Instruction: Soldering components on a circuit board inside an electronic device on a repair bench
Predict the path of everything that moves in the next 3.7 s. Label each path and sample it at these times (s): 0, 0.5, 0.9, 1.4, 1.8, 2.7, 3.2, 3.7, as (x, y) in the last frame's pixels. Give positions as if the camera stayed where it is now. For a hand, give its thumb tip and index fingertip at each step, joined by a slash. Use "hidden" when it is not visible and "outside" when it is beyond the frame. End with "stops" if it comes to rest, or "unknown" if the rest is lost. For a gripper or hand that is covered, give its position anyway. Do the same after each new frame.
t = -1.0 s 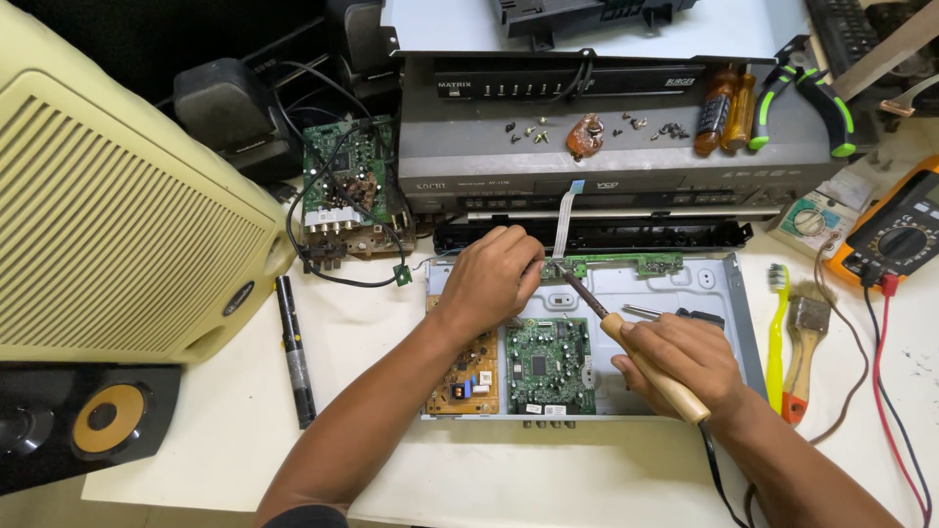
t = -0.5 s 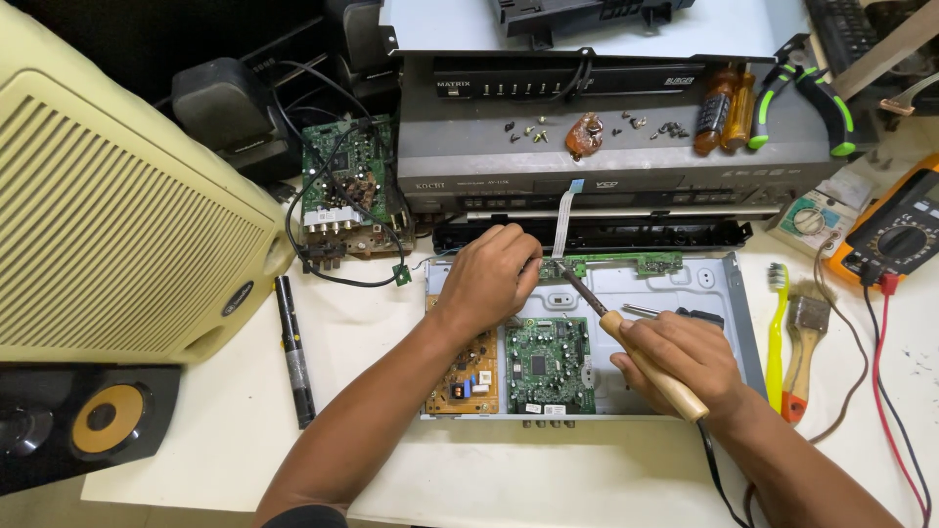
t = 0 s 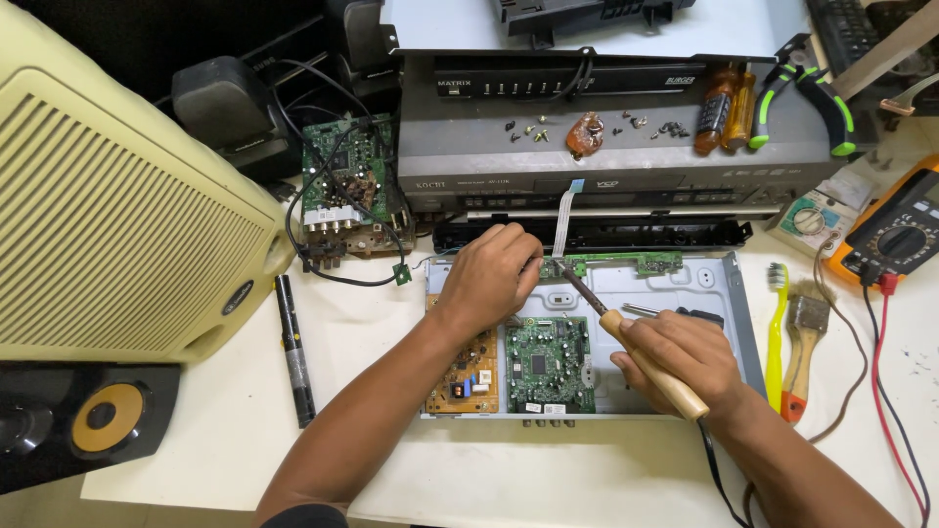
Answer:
wooden-handled soldering iron: (632, 345) (634, 344) (634, 344) (636, 346) (665, 341) (653, 352) (663, 352) (666, 350)
right hand: (620, 349)/(621, 330) (621, 347)/(624, 329) (619, 348)/(621, 330) (623, 348)/(626, 330) (648, 338)/(656, 326) (635, 351)/(641, 339) (644, 349)/(650, 339) (646, 346)/(652, 338)

